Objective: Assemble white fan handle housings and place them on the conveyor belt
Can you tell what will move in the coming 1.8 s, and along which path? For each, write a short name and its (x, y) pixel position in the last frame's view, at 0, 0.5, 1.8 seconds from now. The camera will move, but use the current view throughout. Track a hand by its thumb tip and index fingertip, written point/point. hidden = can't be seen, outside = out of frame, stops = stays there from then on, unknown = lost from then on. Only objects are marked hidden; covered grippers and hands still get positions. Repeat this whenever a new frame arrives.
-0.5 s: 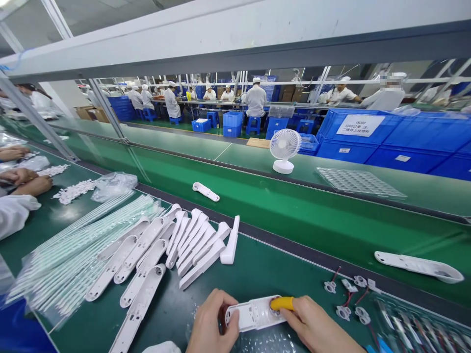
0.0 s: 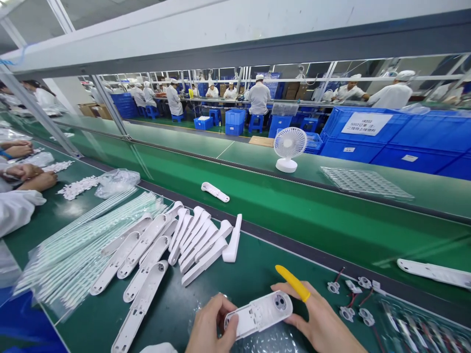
white fan handle housing: (258, 315) (261, 326) (265, 334)
left hand: (235, 314)/(235, 320) (239, 327)/(236, 333) (244, 337)/(241, 341)
right hand: (285, 311)/(271, 290) (288, 318)/(274, 297) (290, 322)/(277, 307)

